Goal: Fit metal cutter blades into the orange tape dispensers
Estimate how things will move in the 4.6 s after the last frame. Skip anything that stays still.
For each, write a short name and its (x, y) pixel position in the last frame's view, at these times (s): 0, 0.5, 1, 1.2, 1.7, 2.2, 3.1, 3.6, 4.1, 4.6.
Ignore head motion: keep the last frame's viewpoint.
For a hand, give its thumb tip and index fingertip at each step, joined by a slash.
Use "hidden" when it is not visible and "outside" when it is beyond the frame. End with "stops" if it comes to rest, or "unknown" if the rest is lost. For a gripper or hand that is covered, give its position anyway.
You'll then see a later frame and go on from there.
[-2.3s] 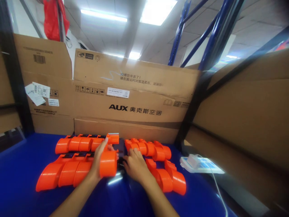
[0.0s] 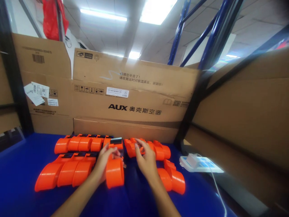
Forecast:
orange tape dispenser: (115, 168) (115, 167) (115, 167) (115, 168) (115, 168) (116, 169) (118, 172) stops
left hand: (117, 147)/(114, 148) (116, 147)/(114, 148) (116, 147)/(114, 147) (117, 147)/(114, 147) (116, 147)/(113, 147) (119, 148)/(114, 145) (121, 148)/(118, 146) (121, 148)/(119, 146) (122, 149)/(119, 146) (123, 151)/(121, 147)
right hand: (136, 145)/(135, 138) (130, 162)/(127, 163) (126, 163)/(125, 162) (129, 165)/(126, 164) (125, 163)/(126, 160) (128, 150)/(132, 147) (129, 148)/(129, 144) (126, 150)/(128, 151) (127, 153)/(125, 152) (131, 151)/(130, 151)

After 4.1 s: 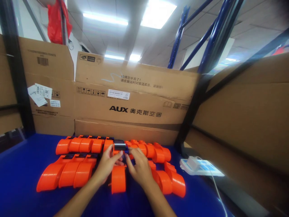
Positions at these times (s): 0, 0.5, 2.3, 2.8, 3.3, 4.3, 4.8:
orange tape dispenser: (119, 174) (118, 176) (119, 177) (125, 192) (121, 180) (127, 166) (115, 152)
blue plastic side plate: (127, 150) (127, 151) (119, 148) (128, 162) (117, 150) (118, 145) hidden
blue plastic side plate: hidden hidden hidden hidden (129, 148) (124, 150) (126, 157)
left hand: (123, 151)/(120, 148) (124, 153)/(122, 149) (117, 145)/(123, 147) (127, 160)/(130, 155) (116, 148)/(125, 146) (119, 149)/(118, 142) (120, 150)/(117, 140)
right hand: (128, 155)/(126, 154) (132, 153)/(131, 153) (136, 167)/(136, 162) (140, 160)/(138, 158) (131, 151)/(127, 145) (129, 155)/(127, 145) (124, 163)/(126, 146)

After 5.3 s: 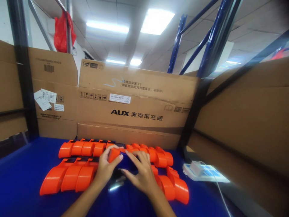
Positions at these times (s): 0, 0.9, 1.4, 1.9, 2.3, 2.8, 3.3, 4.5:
orange tape dispenser: (115, 155) (87, 146) (63, 156) (44, 163) stops
orange tape dispenser: (129, 147) (129, 147) (129, 147) (133, 152) (126, 145) (122, 153) (116, 163) (124, 172)
left hand: (121, 154)/(118, 147) (89, 142)/(89, 138) unknown
right hand: (125, 168)/(126, 151) (136, 152)/(135, 147) (138, 163)/(136, 146) (132, 161)/(134, 148) (122, 159)/(127, 142) (130, 159)/(127, 152) (125, 177)/(123, 177) (138, 151)/(140, 145)

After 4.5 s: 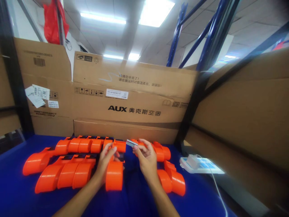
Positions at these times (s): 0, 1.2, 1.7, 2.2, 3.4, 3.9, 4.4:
orange tape dispenser: (115, 171) (117, 170) (119, 171) (110, 162) (121, 176) (118, 170) (117, 170)
silver cutter blade: (132, 143) (128, 142) (122, 143) (111, 137) hidden hidden hidden
glossy black blade guard: hidden hidden hidden hidden (124, 148) (119, 144) (118, 144)
left hand: (116, 147)/(115, 146) (118, 148)/(118, 145) (119, 148)/(121, 149) (108, 142)/(108, 146) (124, 155)/(122, 148) (119, 151)/(118, 151) (118, 151)/(116, 151)
right hand: (135, 146)/(138, 141) (135, 147)/(134, 142) (128, 151)/(126, 144) (120, 171)/(115, 169) (130, 154)/(125, 146) (136, 154)/(131, 150) (141, 168)/(140, 163)

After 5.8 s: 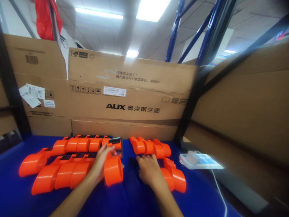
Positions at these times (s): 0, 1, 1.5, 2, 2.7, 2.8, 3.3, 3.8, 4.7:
orange tape dispenser: (113, 166) (114, 167) (114, 168) (115, 169) (117, 172) (117, 172) (118, 172) (119, 172) (118, 181)
left hand: (114, 147)/(112, 147) (115, 146)/(113, 148) (116, 147)/(114, 148) (117, 147)/(115, 147) (120, 149)/(119, 147) (120, 149)/(119, 147) (119, 148)/(118, 146) (120, 148)/(118, 147) (126, 159)/(128, 147)
right hand: (143, 167)/(138, 160) (133, 156)/(130, 156) (133, 147)/(134, 145) (131, 148)/(133, 145) (130, 148)/(129, 144) (130, 148)/(129, 144) (128, 151)/(125, 145) (127, 153)/(126, 153) (131, 148)/(130, 143)

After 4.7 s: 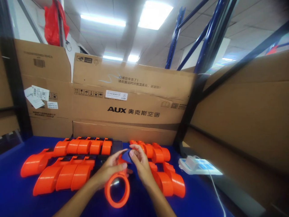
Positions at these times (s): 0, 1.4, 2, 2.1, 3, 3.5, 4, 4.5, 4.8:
orange tape dispenser: (118, 183) (122, 193) (121, 182) (124, 177) (123, 169) (114, 152) (113, 152) (123, 161) (125, 176)
blue plastic side plate: (127, 156) (125, 161) (117, 152) (118, 151) hidden hidden hidden hidden hidden
blue plastic side plate: hidden hidden (128, 149) (128, 149) (125, 152) (125, 158) (125, 158) (128, 155) hidden
left hand: (127, 161)/(128, 149) (126, 159)/(129, 156) (119, 152)/(122, 148) (118, 151)/(120, 147) (117, 152)/(116, 140) (119, 152)/(115, 143) (119, 152)/(114, 146) (117, 151)/(115, 141) (121, 152)/(120, 144)
right hand: (131, 151)/(130, 146) (133, 154)/(132, 153) (131, 150)/(128, 147) (131, 150)/(129, 145) (125, 158)/(126, 144) (122, 164)/(123, 147) (122, 165)/(122, 147) (125, 159)/(128, 144) (130, 152)/(130, 165)

